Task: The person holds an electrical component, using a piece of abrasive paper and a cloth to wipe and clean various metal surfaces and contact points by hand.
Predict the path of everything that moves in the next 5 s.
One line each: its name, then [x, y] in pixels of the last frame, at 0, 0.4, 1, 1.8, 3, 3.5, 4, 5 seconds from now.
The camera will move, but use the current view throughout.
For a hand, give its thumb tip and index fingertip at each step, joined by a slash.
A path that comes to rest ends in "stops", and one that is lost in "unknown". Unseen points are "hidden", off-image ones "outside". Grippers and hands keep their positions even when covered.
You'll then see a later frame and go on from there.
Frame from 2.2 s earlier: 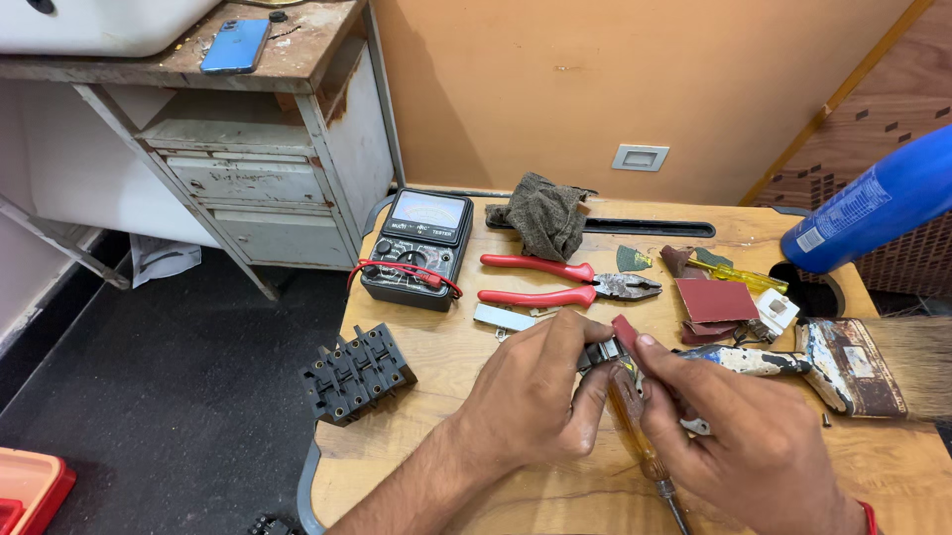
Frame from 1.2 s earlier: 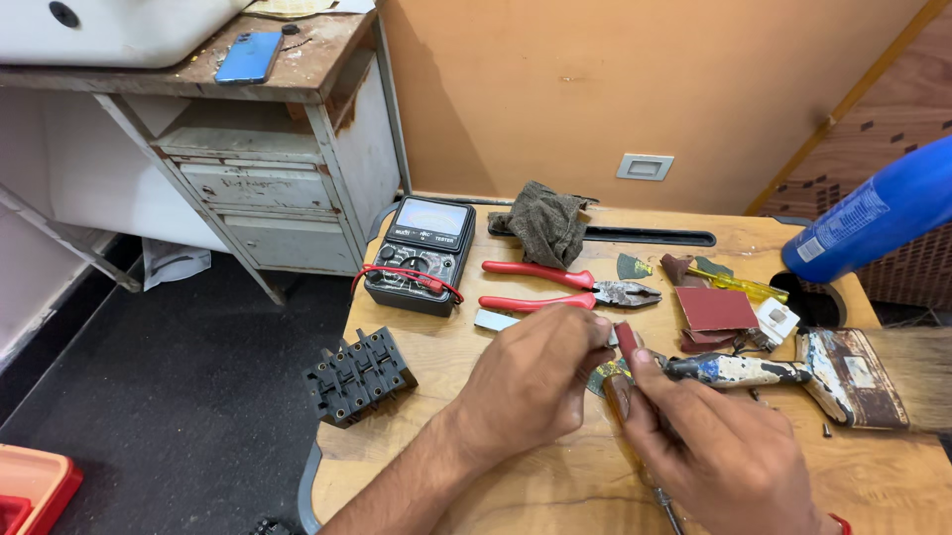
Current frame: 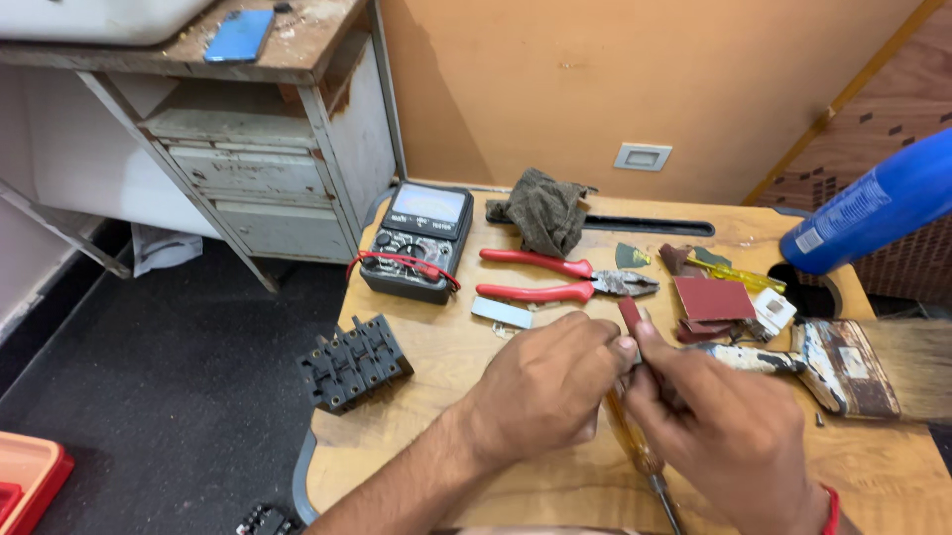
E-shaped grey metal core: [632, 358] [625, 340] [618, 342] [611, 321] [608, 338] [601, 345] [596, 336] [608, 338]
small folded red sandpaper strip: [629, 314] [637, 331] [622, 322] [625, 330] [623, 311] [629, 328] [658, 348] [662, 323]
left hand: [601, 378]/[619, 347] [603, 359]/[612, 328] [589, 356]/[599, 330] [587, 347]/[595, 327] [582, 362]/[605, 314] [589, 362]/[592, 330] [608, 347]/[579, 326] [613, 350]/[594, 325]
right hand: [636, 371]/[646, 341] [646, 379]/[651, 352] [630, 371]/[637, 330] [630, 377]/[640, 351] [641, 355]/[646, 324] [632, 378]/[638, 343] [685, 396]/[684, 348] [710, 355]/[667, 308]

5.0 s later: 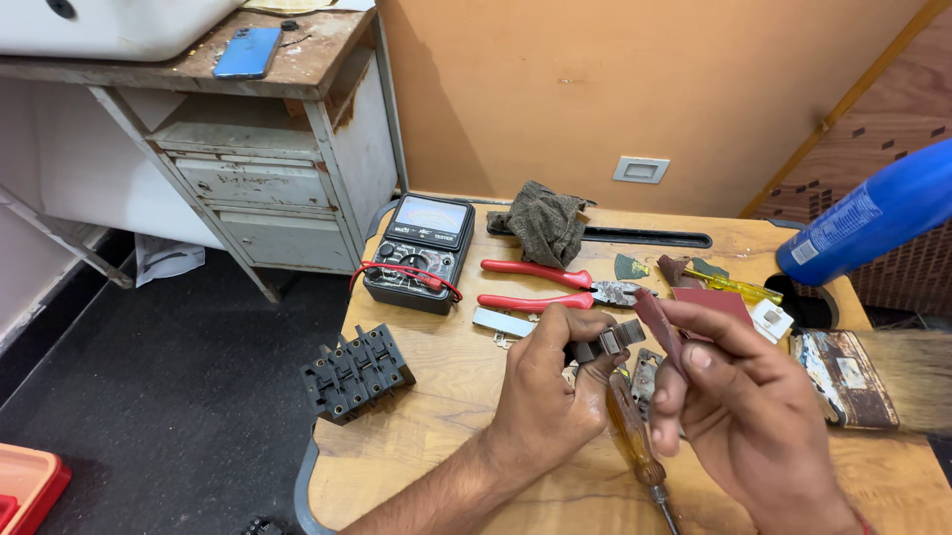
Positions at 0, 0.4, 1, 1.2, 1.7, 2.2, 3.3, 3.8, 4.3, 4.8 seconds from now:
small folded red sandpaper strip: [659, 327] [649, 327] [618, 332] [619, 336] [616, 330] [618, 343] [620, 354] stops
left hand: [611, 353]/[592, 329] [604, 345]/[578, 326] [604, 354]/[588, 329] [604, 357]/[588, 333] [603, 361]/[587, 335] [595, 355]/[585, 333] [603, 354]/[586, 335] [601, 360]/[588, 340] [600, 359]/[587, 338] [593, 358]/[587, 339]
right hand: [706, 358]/[664, 311] [680, 350]/[667, 330] [644, 373]/[644, 349] [639, 374]/[646, 364] [636, 372]/[642, 346] [639, 382]/[641, 358] [636, 399]/[637, 375] [641, 409]/[642, 378] [632, 402]/[634, 379] [639, 405]/[639, 378]

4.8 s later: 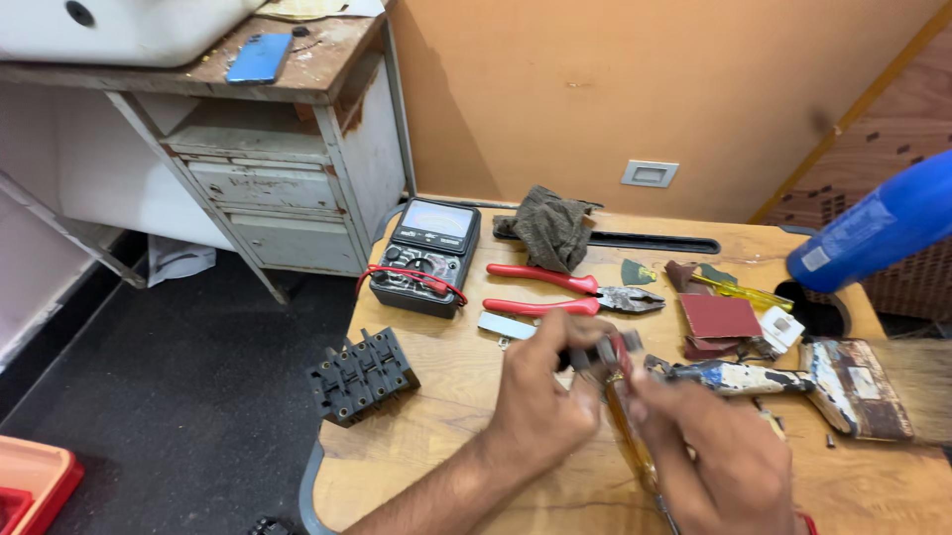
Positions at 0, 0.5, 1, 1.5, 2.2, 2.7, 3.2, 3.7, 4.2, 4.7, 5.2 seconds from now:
E-shaped grey metal core: [601, 352] [595, 343] [599, 349] [598, 348] [594, 356] [597, 355] [600, 352] [596, 359] [579, 318] [591, 339] [586, 348]
small folded red sandpaper strip: [623, 358] [672, 369] [614, 357] [615, 349] [612, 341] [616, 317] [613, 314] [608, 321] [605, 383] [646, 339] [624, 334]
left hand: [597, 359]/[591, 340] [607, 355]/[569, 339] [607, 353]/[586, 341] [604, 359]/[593, 342] [606, 361]/[591, 344] [598, 360]/[596, 339] [599, 362]/[596, 340] [598, 363]/[592, 348] [590, 332]/[568, 316] [607, 352]/[565, 333] [610, 364]/[583, 344]
right hand: [643, 407]/[643, 379] [691, 406]/[701, 373] [627, 406]/[628, 370] [631, 395]/[625, 363] [633, 389]/[629, 347] [638, 374]/[637, 330] [640, 366]/[631, 323] [635, 378]/[631, 331] [637, 435]/[639, 397] [677, 383]/[676, 340] [661, 388]/[645, 341]

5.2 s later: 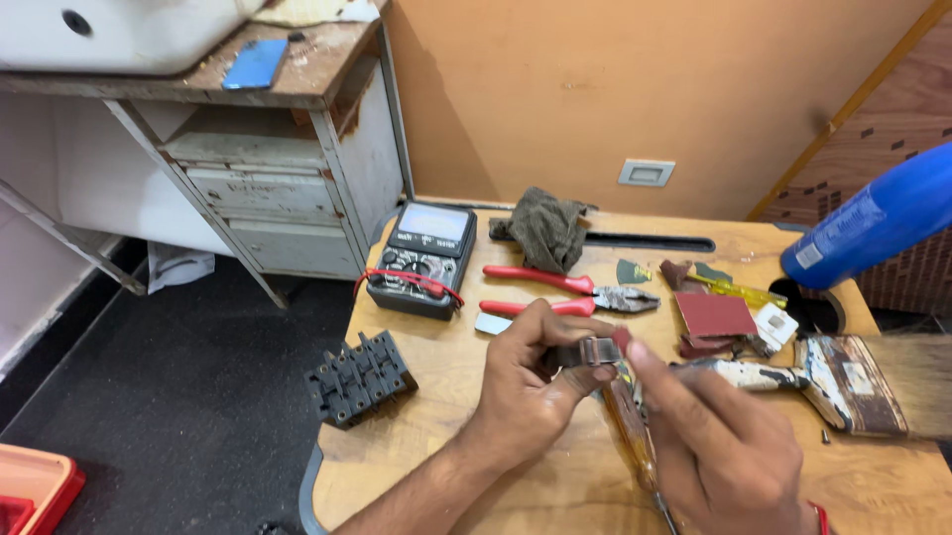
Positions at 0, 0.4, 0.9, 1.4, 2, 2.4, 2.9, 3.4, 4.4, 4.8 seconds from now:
E-shaped grey metal core: [585, 352] [582, 342] [594, 342] [579, 335] [572, 352] [569, 359] [573, 364] [552, 343] [535, 326] [557, 338]
small folded red sandpaper strip: [622, 337] [622, 352] [695, 336] [621, 346] [553, 422] [653, 369] [629, 391] [559, 362] [555, 410] [660, 340]
left hand: [609, 367]/[582, 348] [599, 360]/[566, 337] [604, 355]/[574, 333] [550, 292]/[595, 310] [558, 299]/[592, 325] [540, 286]/[596, 327] [543, 286]/[620, 331] [517, 284]/[573, 326] [502, 269]/[548, 291] [531, 283]/[581, 292]
right hand: [660, 391]/[642, 345] [659, 396]/[643, 355] [732, 376]/[725, 333] [651, 385]/[642, 341] [616, 444]/[582, 412] [695, 406]/[688, 367] [664, 436]/[663, 398] [589, 431]/[574, 380] [605, 443]/[583, 404] [700, 379]/[685, 340]

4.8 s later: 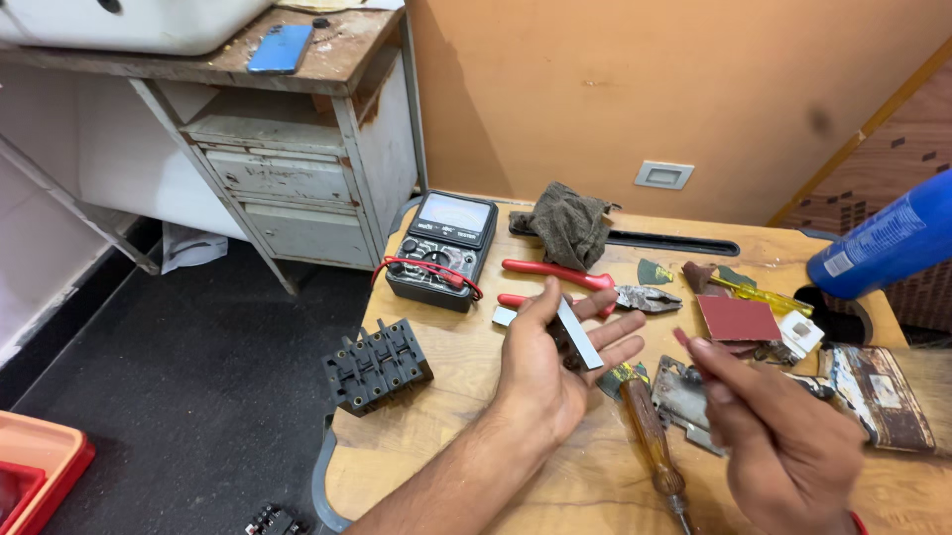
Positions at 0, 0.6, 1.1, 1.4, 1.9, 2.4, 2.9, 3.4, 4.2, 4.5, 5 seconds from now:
E-shaped grey metal core: [574, 333] [607, 344] [618, 382] [628, 400] [633, 397] [628, 382] [636, 398] [618, 378] [628, 370] [632, 371] [639, 381]
small folded red sandpaper strip: [683, 339] [616, 341] [615, 365] [603, 378] [615, 377] [681, 379] [635, 379] [646, 363] [635, 327] [647, 321] [646, 327]
left hand: [550, 275]/[601, 287] [555, 282]/[619, 290] [608, 318]/[647, 326] [627, 336]/[666, 339] [629, 327]/[664, 334] [621, 321]/[661, 325] [632, 333]/[670, 344] [619, 310]/[660, 320] [607, 302]/[657, 346] [614, 303]/[646, 356] [626, 309]/[668, 357]
right hand: [723, 380]/[710, 339] [657, 391]/[632, 341] [694, 398]/[634, 362] [674, 402]/[623, 383] [687, 404]/[641, 380] [728, 396]/[684, 373] [686, 403]/[650, 379] [716, 384]/[669, 362] [667, 385]/[645, 334] [676, 382]/[659, 331] [674, 391]/[656, 341]

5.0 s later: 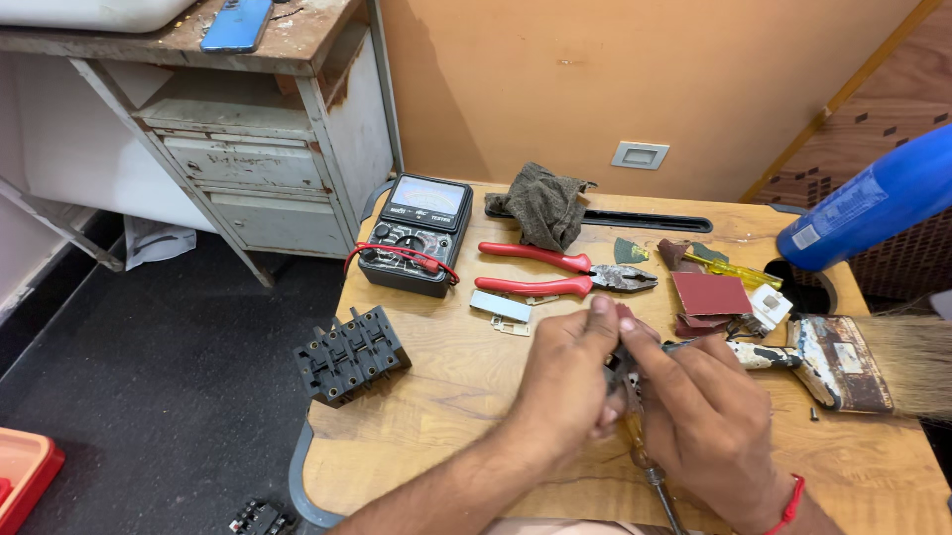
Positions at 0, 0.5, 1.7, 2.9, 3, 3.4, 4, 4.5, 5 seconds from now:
E-shaped grey metal core: [617, 366] [612, 363] [599, 338] [576, 301] [581, 304] [567, 300] [560, 292] [551, 294] [580, 306]
small folded red sandpaper strip: [623, 312] [621, 311] [607, 369] [589, 327] [590, 324] [576, 325] [578, 314] [576, 332] [585, 322]
left hand: [604, 295]/[645, 341] [597, 291]/[636, 338] [588, 270]/[638, 285] [501, 266]/[587, 255] [514, 270]/[593, 262] [487, 268]/[572, 259] [487, 261]/[569, 249] [461, 248]/[549, 243] [501, 214]/[615, 267]
right hand: [652, 374]/[633, 325] [648, 375]/[632, 322] [648, 415]/[632, 371] [612, 382]/[600, 334] [617, 380]/[598, 329] [607, 383]/[593, 334] [603, 366]/[586, 320] [615, 380]/[589, 336] [661, 371]/[614, 330]

